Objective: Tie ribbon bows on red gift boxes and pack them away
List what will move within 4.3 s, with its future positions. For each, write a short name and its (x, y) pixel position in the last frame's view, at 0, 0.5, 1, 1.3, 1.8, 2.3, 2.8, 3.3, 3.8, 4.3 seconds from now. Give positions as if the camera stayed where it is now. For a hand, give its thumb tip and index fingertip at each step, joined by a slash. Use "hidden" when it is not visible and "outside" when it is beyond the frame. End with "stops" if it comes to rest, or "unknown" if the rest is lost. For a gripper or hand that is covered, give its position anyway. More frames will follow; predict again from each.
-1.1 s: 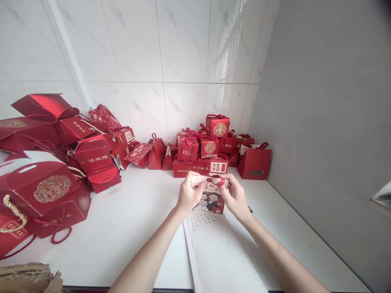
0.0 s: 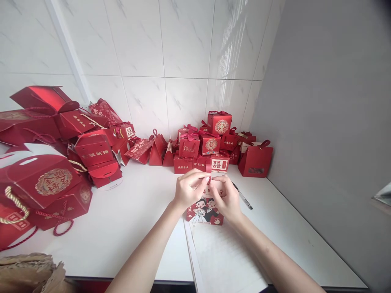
left hand: (206, 178)/(211, 177) (207, 178)/(211, 174) (208, 180)/(213, 176) (211, 180)/(213, 178) (210, 181)/(215, 177) (207, 189)/(215, 177) (207, 183)/(213, 175) (207, 183)/(213, 176) (206, 183)/(212, 178) (207, 197)/(196, 171)

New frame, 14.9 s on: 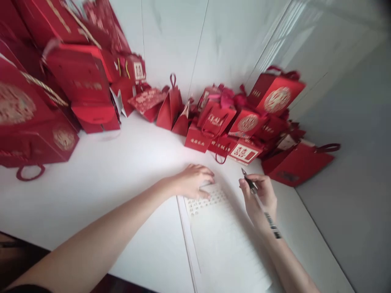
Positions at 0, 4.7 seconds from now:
plain red gift box with window and ribbon: (296, 165) (196, 164)

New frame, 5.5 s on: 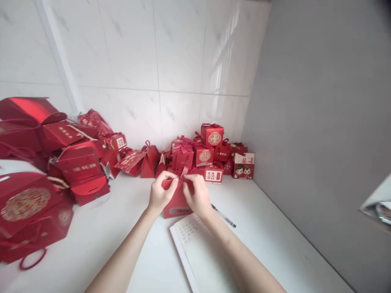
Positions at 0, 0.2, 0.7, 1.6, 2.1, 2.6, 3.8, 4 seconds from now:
plain red gift box with window and ribbon: (178, 199) (177, 201) (178, 201) (179, 201) (179, 199) (198, 172) (187, 179) (187, 180)
left hand: (176, 179)/(175, 180) (176, 181)/(178, 181) (179, 180)/(185, 178) (176, 181)/(185, 174) (175, 178)/(177, 167) (182, 189)/(174, 172) (176, 180)/(168, 175) (162, 171)/(169, 173)
right hand: (187, 184)/(183, 178) (186, 186)/(185, 181) (185, 185)/(186, 182) (184, 182)/(185, 179) (186, 181)/(186, 176) (208, 178)/(211, 176) (202, 178)/(198, 181) (203, 177)/(201, 181)

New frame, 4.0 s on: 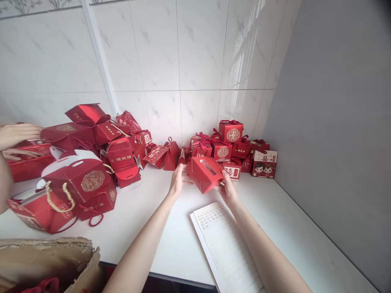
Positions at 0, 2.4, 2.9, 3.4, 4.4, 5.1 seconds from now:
black and clear pen: (240, 210) (240, 210) (240, 210) (233, 204) (228, 201) (231, 210)

